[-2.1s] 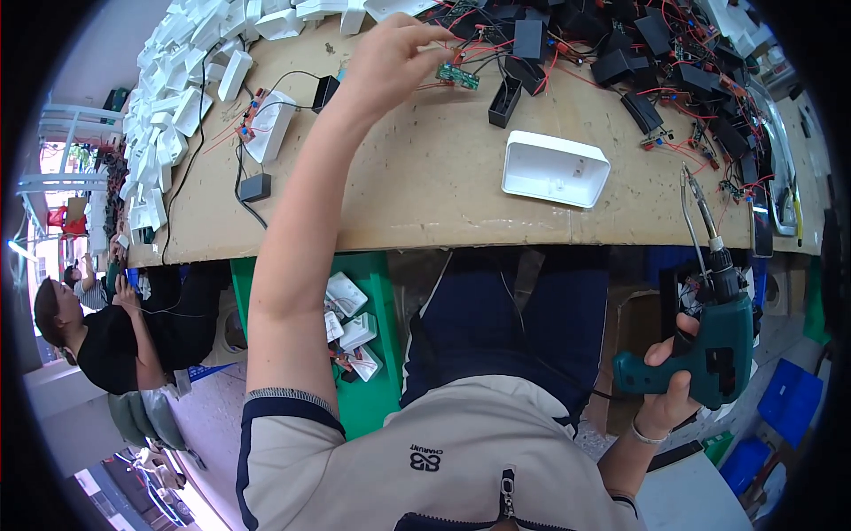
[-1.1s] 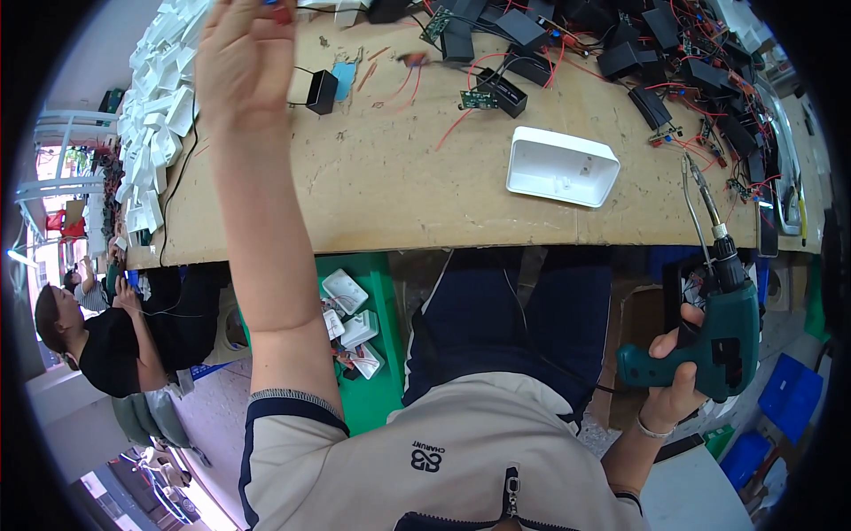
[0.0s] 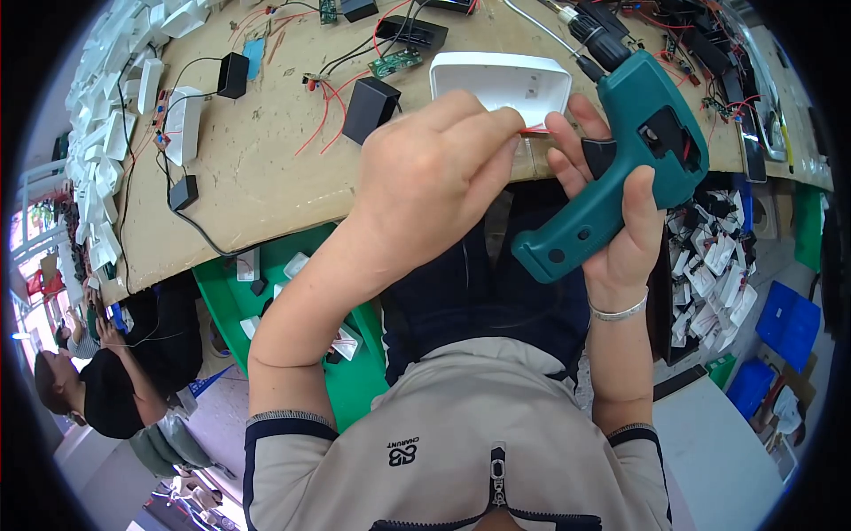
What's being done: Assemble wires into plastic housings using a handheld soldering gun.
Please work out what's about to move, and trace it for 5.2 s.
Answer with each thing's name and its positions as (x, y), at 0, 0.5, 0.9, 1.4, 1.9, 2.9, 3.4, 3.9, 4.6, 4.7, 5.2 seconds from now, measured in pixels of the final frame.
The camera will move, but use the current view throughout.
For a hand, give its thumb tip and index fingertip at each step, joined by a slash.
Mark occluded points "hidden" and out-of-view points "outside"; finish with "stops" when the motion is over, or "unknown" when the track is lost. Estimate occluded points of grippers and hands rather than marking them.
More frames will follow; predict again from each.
teal soldering gun: (645, 139) (689, 156) (705, 298) (682, 292) (667, 282) (665, 251) (666, 248) (668, 248) (669, 252) (670, 254) (701, 302)
white plastic housing: (501, 86) (501, 86) (519, 83) (524, 82) (522, 82) (527, 80) stops
black module with red wires and circuit board: (370, 110) (386, 114) (374, 120) (379, 123) stops
left hand: (498, 140)/(501, 126) (517, 148)/(521, 137) (526, 111)/(525, 100) (517, 85)/(515, 82) (532, 80)/(530, 76) (539, 75)/(542, 71) (538, 75)/(536, 72) unknown
right hand: (658, 166)/(608, 100) (688, 200)/(653, 122) (661, 357)/(668, 262) (639, 349)/(644, 266) (615, 338)/(636, 258) (616, 301)/(640, 238) (619, 301)/(640, 244) (620, 302)/(651, 230) (623, 306)/(656, 229) (623, 310)/(657, 230) (649, 355)/(673, 266)

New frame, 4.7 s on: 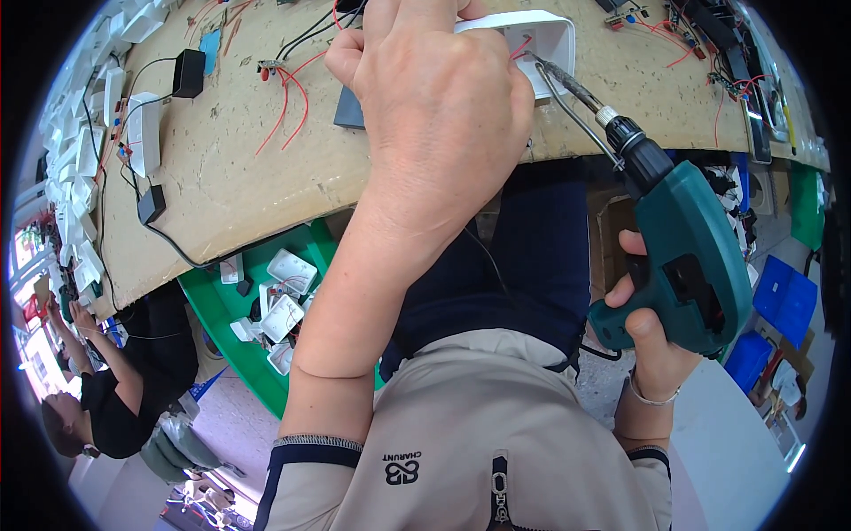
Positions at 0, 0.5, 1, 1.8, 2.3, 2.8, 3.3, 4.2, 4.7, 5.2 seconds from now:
teal soldering gun: (685, 250) (716, 305) (728, 304) (712, 306) (695, 277) (694, 270) (691, 247) (692, 223) stops
white plastic housing: (520, 50) (522, 48) (500, 44) (500, 44) (515, 45) (522, 44) stops
black module with red wires and circuit board: (348, 110) (342, 114) (346, 96) (334, 121) (336, 110) (350, 105) (351, 106) (350, 105) (357, 104) (354, 99)
left hand: (521, 54)/(517, 50) (531, 60)/(531, 49) (518, 110)/(544, 87) (513, 74)/(521, 55) (548, 60)/(547, 49) (539, 37)/(534, 29) (535, 32)/(532, 22) (525, 24)/(524, 21) (504, 39)/(503, 30) (536, 26)/(535, 23)
right hand: (633, 317)/(667, 219) (660, 366)/(684, 259) (673, 363)/(704, 260) (660, 368)/(684, 263) (645, 335)/(662, 240) (642, 326)/(661, 233) (640, 304)/(663, 211) (642, 284)/(665, 195) (636, 282)/(660, 225) (647, 286)/(670, 202)

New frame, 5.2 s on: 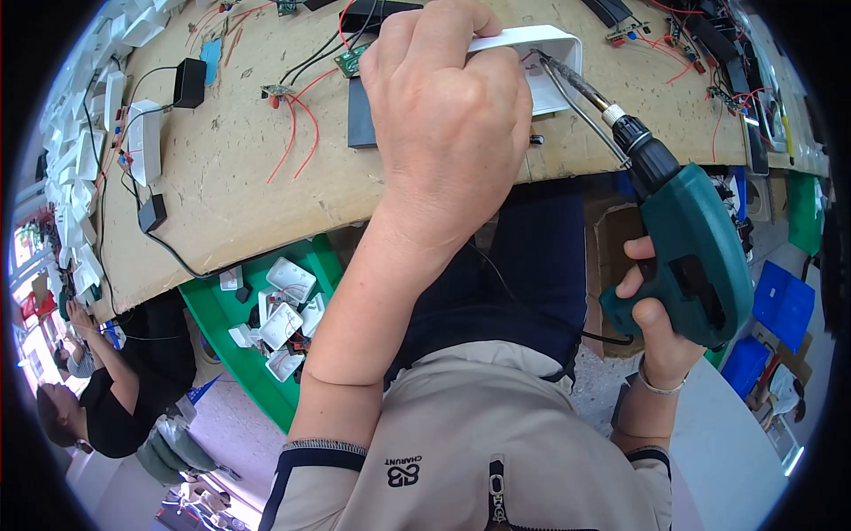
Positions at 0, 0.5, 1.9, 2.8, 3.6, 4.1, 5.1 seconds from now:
teal soldering gun: (691, 247) hidden (749, 314) (727, 298) (740, 263) (745, 287) (741, 264)
white plastic housing: (529, 65) (531, 66) (508, 159) hidden hidden hidden hidden
black module with red wires and circuit board: (360, 117) (362, 117) (519, 141) hidden hidden hidden hidden
white plastic housing: hidden hidden hidden hidden outside (501, 126) (478, 121)
black module with red wires and circuit board: (308, 57) (308, 57) (308, 57) (308, 57) (308, 57) (308, 57) (202, 61)
left hand: (542, 48)/(542, 45) (543, 46)/(539, 45) (473, 166)/(477, 159) (247, 331)/(246, 304) outside (435, 98)/(448, 72) (113, 70)/(119, 54)

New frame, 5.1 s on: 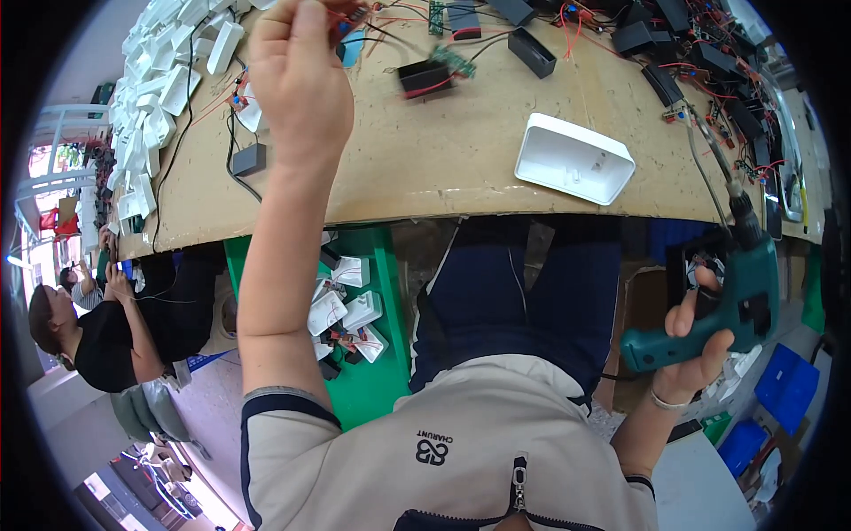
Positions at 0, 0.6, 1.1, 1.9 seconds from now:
teal soldering gun: (745, 292) (679, 208) (682, 229) (681, 210)
black module with red wires and circuit board: (386, 42) (562, 219) (596, 217) (586, 225)
left hand: (310, 5)/outside (549, 224)/(552, 218) (589, 229)/(590, 224) (575, 232)/(580, 220)
right hand: (730, 343)/(723, 265) (693, 240)/(657, 173) (701, 273)/(643, 197) (699, 247)/(652, 175)

